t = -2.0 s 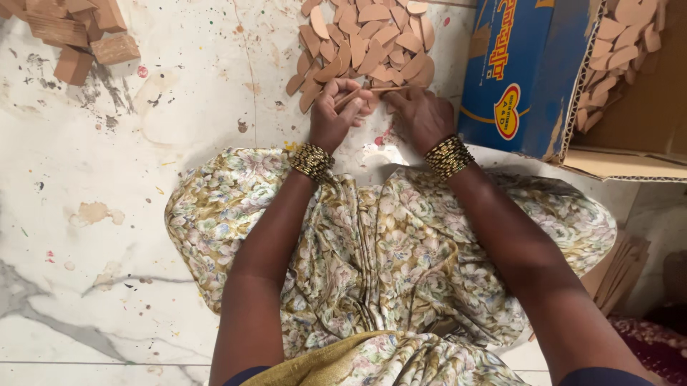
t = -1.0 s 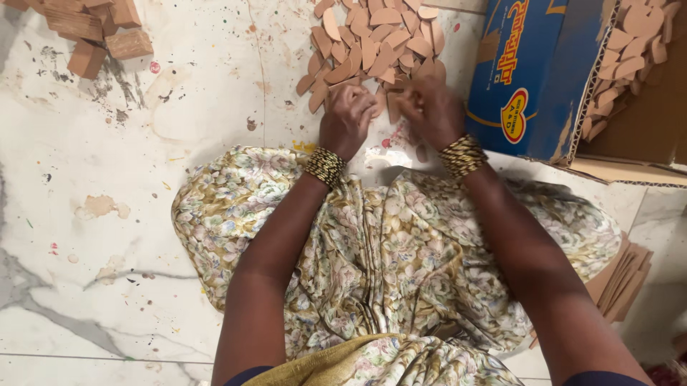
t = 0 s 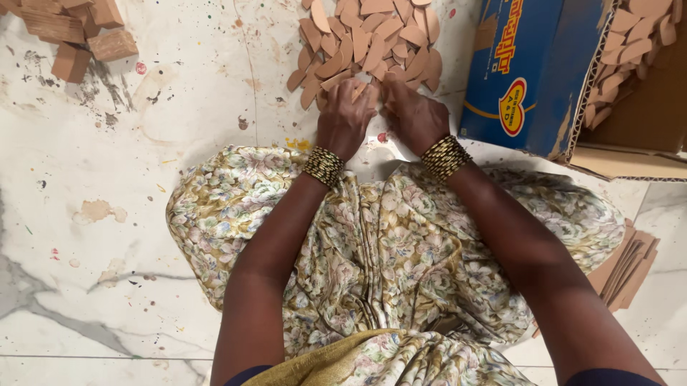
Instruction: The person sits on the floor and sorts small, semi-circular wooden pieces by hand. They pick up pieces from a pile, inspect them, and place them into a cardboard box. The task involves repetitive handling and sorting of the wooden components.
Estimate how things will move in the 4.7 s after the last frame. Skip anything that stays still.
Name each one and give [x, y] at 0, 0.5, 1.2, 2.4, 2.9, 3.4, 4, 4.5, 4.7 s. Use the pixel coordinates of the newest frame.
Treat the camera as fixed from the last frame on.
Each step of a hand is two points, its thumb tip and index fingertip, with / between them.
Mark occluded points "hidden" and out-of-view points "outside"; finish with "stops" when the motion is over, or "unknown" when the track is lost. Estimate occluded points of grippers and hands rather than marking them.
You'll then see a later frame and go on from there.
handful of semicircular wooden pieces: [357, 94] [360, 99] [358, 98] [355, 130] hidden hidden hidden hidden hidden
handful of semicircular wooden pieces: [394, 94] [394, 105] [397, 104] [409, 131] hidden hidden hidden hidden hidden
left hand: [374, 110]/[367, 86] [364, 103]/[363, 100] [368, 98]/[362, 97] [368, 120]/[369, 108] [534, 65]/[524, 13] [440, 30]/[438, 3] [327, 54]/[328, 43] [348, 89]/[346, 63] [347, 87]/[343, 59]
right hand: [389, 105]/[391, 80] [387, 118]/[398, 101] [392, 116]/[396, 101] [385, 145]/[396, 139] [497, 83]/[497, 68] outside [386, 117]/[355, 110] [383, 90]/[373, 61] [397, 81]/[386, 59]

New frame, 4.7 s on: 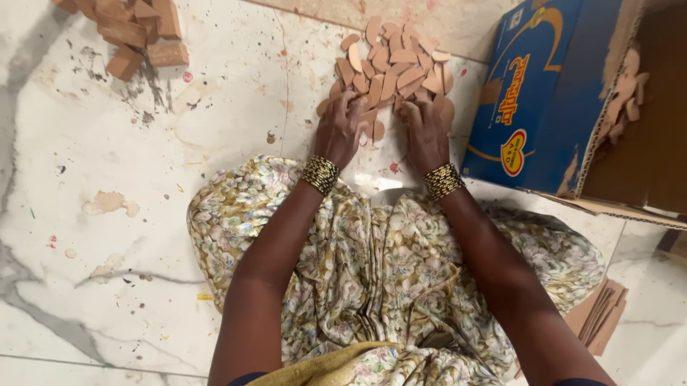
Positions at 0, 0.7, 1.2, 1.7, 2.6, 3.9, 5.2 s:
handful of semicircular wooden pieces: hidden [424, 114] [394, 130] [417, 118] [394, 136] [401, 129] [542, 123]
handful of semicircular wooden pieces: hidden [341, 111] [364, 128] [352, 124] [327, 110] [325, 107] [323, 92]
left hand: [363, 122]/[363, 98] [345, 96]/[347, 104] [375, 135]/[368, 117] [373, 135]/[358, 129] [326, 91]/[323, 89] [347, 102]/[341, 100] [333, 80]/[334, 77]
right hand: [409, 123]/[403, 103] [429, 102]/[424, 104] [378, 141]/[388, 126] [412, 114]/[419, 108] [381, 141]/[399, 132] [389, 134]/[384, 130] [531, 118]/[531, 121]

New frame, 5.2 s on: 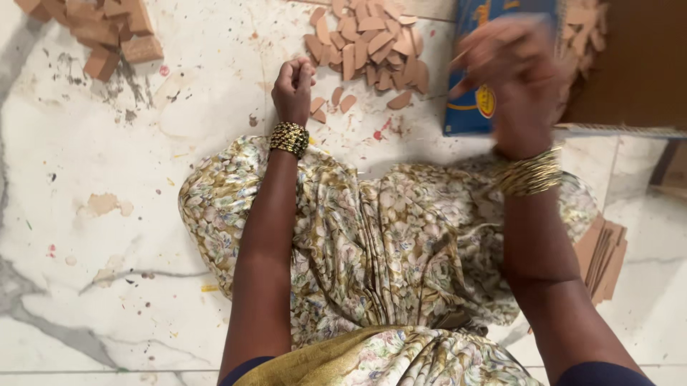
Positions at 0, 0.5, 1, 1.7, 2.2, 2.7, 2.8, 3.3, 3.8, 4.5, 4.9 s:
handful of semicircular wooden pieces: [299, 75] [294, 80] [319, 106] [280, 84] [325, 101] [320, 95] [327, 100] [322, 102] [330, 99] [340, 107] [333, 96]
handful of semicircular wooden pieces: hidden hidden hidden hidden [372, 98] [363, 107] [368, 111] [395, 87] [380, 102] [375, 103] [375, 108]
left hand: [307, 61]/[308, 59] [308, 74]/[302, 66] [333, 119]/[319, 94] [283, 76]/[287, 72] [334, 99]/[323, 96] [336, 92]/[328, 92] [342, 99]/[334, 97] [340, 110]/[323, 111] [345, 96]/[339, 96] [353, 116]/[347, 90] [342, 94]/[334, 87]
right hand: [493, 51]/[494, 53] [614, 32]/[601, 20] [384, 123]/[373, 112] [355, 116]/[350, 101] [371, 99]/[367, 91] [353, 121]/[361, 113] [360, 117]/[370, 111] [379, 85]/[387, 91] [377, 95]/[377, 92] [368, 107]/[374, 92] [373, 99]/[379, 91]

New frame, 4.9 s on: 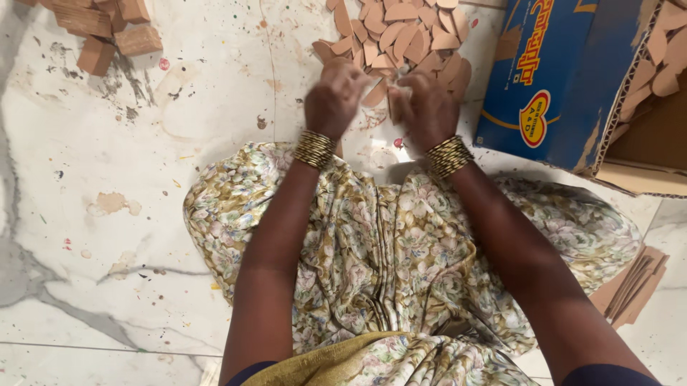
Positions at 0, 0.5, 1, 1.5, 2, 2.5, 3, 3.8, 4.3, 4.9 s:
handful of semicircular wooden pieces: [353, 84] [364, 93] [307, 105] [338, 117] [361, 111] hidden hidden hidden hidden hidden
handful of semicircular wooden pieces: [399, 102] [404, 99] [406, 130] [389, 118] [397, 115] hidden hidden hidden hidden hidden
handful of semicircular wooden pieces: hidden hidden hidden hidden hidden hidden hidden [349, 81] [353, 98] [345, 96]
left hand: [363, 82]/[355, 73] [383, 92]/[369, 91] [323, 84]/[315, 92] [349, 104]/[331, 106] [365, 91]/[369, 85] outside [341, 86]/[341, 79] [355, 95]/[357, 70] [368, 104]/[359, 85] [360, 88]/[352, 86]
right hand: [398, 91]/[406, 82] [390, 92]/[396, 89] [388, 124]/[394, 117] [378, 111]/[387, 95] [381, 116]/[389, 110] outside [416, 129]/[415, 119] [401, 103]/[407, 85] [409, 90]/[422, 84] [428, 79]/[431, 77]

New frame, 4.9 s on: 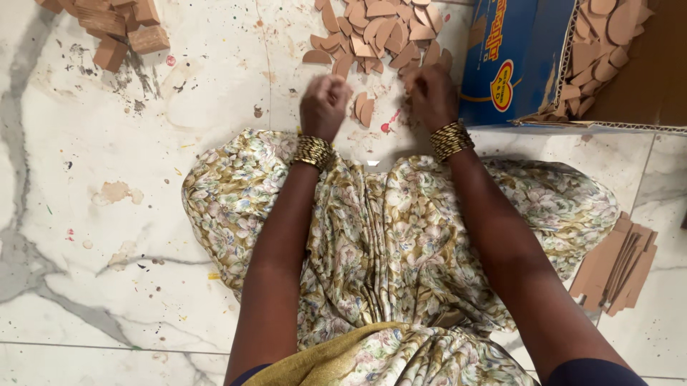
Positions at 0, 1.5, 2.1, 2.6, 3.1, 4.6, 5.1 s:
handful of semicircular wooden pieces: [335, 94] [346, 105] [343, 102] [343, 104] [343, 104] [347, 84] [346, 94]
left hand: [349, 87]/[341, 85] [338, 82]/[356, 94] [343, 81]/[352, 91] [345, 82]/[353, 91] [345, 83]/[353, 93] [338, 53]/[352, 58] [343, 57]/[358, 61]
right hand: [409, 75]/[412, 72] [395, 86]/[386, 68] [390, 103]/[390, 91] [395, 94]/[386, 77] [401, 86]/[400, 70] [362, 58]/[350, 43] [408, 73]/[402, 58]

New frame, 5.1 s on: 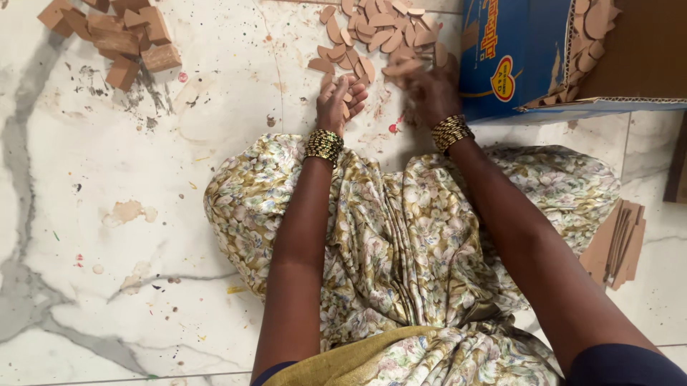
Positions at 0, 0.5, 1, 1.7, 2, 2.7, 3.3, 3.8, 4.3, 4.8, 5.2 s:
right hand: [407, 78]/[401, 65] [377, 75]/[379, 48] [412, 67]/[410, 68] [388, 100]/[393, 95] [387, 87]/[393, 81] [384, 102]/[375, 72] [427, 40]/[434, 19] [412, 59]/[413, 43] [372, 46]/[359, 10] [397, 46]/[402, 41] [376, 53]/[392, 50]

